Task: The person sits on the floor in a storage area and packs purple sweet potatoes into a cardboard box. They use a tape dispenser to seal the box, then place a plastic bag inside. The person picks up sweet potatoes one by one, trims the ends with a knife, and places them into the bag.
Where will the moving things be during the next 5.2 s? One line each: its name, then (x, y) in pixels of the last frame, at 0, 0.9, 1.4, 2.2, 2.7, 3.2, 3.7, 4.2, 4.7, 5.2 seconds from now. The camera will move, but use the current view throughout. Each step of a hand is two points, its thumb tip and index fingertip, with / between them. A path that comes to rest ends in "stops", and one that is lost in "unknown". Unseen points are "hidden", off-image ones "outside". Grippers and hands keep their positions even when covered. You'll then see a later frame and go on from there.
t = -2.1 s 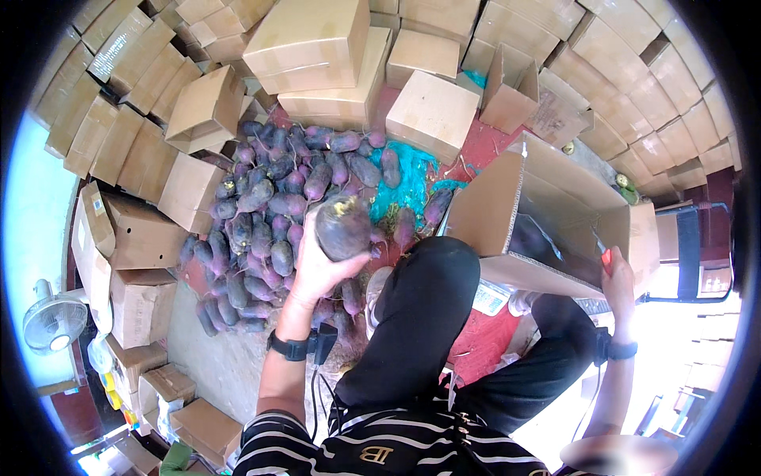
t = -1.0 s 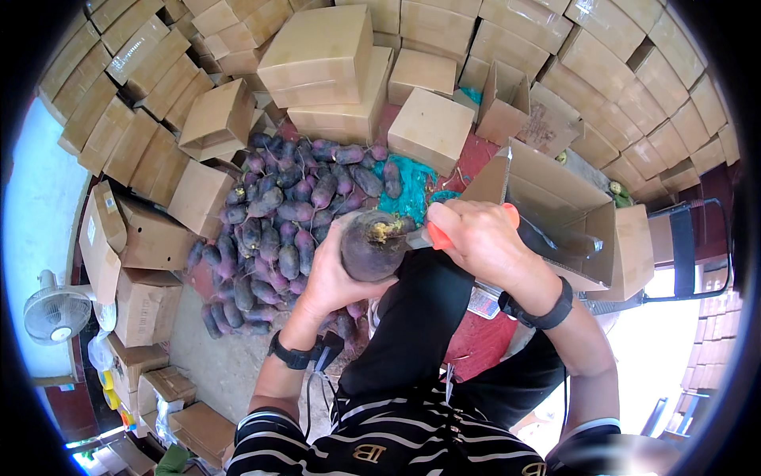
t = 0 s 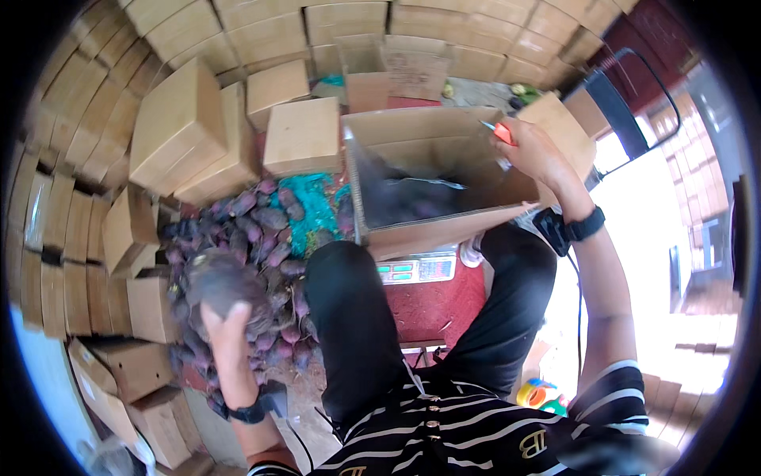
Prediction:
knife with orange handle: (501, 132) (491, 142) (492, 144) (497, 160) (509, 165) (517, 166) (509, 170) (497, 170) (471, 159) (306, 300)
purple sweet potato: (222, 286) (434, 170) hidden hidden hidden hidden hidden hidden hidden hidden
purple sweet potato: (249, 321) (249, 321) (249, 321) (249, 321) (249, 321) (250, 323) (243, 309) (242, 287) (257, 301) (260, 315)
left hand: (243, 303)/(222, 271) (419, 187)/(423, 154) (404, 194)/(413, 173) (249, 300)/(238, 290) (271, 335)/(259, 335) (260, 320)/(236, 326) (223, 311)/(232, 299) (210, 285)/(233, 272) (222, 296)/(253, 275) (265, 352)/(248, 288)
right hand: (494, 143)/(504, 135) (494, 159)/(486, 154) (491, 157)/(484, 155) (506, 164)/(504, 157) (520, 173)/(514, 161) (525, 174)/(520, 158) (518, 176)/(514, 166) (508, 178)/(505, 166) (476, 163)/(474, 148) (318, 297)/(303, 290)

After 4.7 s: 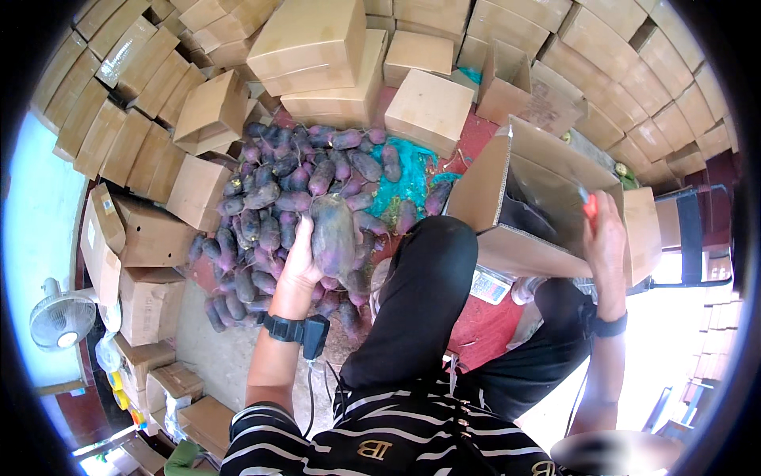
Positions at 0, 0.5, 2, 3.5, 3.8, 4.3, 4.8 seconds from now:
knife with orange handle: (589, 206) (424, 256) (582, 203) (582, 220) (591, 231) (606, 235) (612, 241)
purple sweet potato: (333, 236) (350, 250) (371, 170) hidden hidden hidden hidden
left hand: (307, 214)/(345, 209) (354, 290)/(354, 217) (418, 199)/(405, 139) (353, 165)/(347, 165) (320, 275)/(316, 260) (340, 295)/(334, 285) (367, 266)/(351, 254)
right hand: (590, 211)/(596, 199) (433, 258)/(429, 246) (587, 221)/(585, 211) (591, 232)/(593, 225) (595, 243)/(600, 233) (605, 241)/(611, 232) (611, 247)/(618, 228)

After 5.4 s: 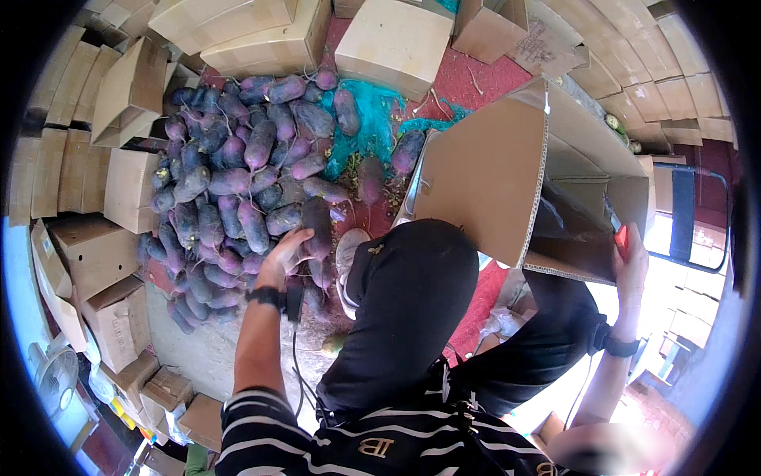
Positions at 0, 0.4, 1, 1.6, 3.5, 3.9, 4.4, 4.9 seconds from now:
knife with orange handle: (621, 237) (613, 226) (441, 383) (383, 341) (617, 193) (612, 195) (589, 205) (597, 202)
purple sweet potato: (316, 226) (262, 242) (275, 410) (275, 403) (574, 190) hidden hidden hidden
left hand: (312, 232)/(317, 224) (288, 263)/(295, 209) (338, 356)/(267, 269) (331, 364)/(276, 281) (538, 186)/(539, 148) (591, 160)/(584, 136) (285, 240)/(292, 225) (293, 273)/(298, 260)
right hand: (619, 243)/(628, 232) (611, 235)/(620, 226) (441, 371)/(464, 377) (398, 331)/(406, 337) (608, 201)/(605, 206) (603, 206)/(601, 210) (592, 222)/(596, 210) (598, 215)/(603, 204)

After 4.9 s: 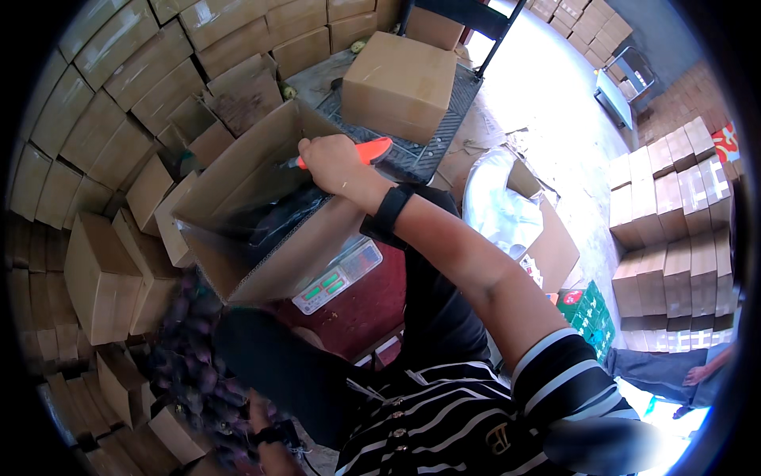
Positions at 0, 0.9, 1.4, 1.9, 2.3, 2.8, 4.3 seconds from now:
knife with orange handle: (304, 162) (317, 155) (326, 160) (331, 157) stops
purple sweet potato: (256, 305) (256, 305) (256, 305) (253, 299) (262, 295) (238, 334) hidden
left hand: (272, 392)/(269, 383) (285, 380)/(281, 370) (290, 352)/(291, 346) (275, 309)/(266, 306) (282, 299)/(270, 308) (255, 330)/(239, 335) (292, 357)/(270, 357)
right hand: (317, 164)/(311, 154) (325, 158)/(326, 147) (331, 168)/(329, 154) (336, 164)/(326, 151) stops

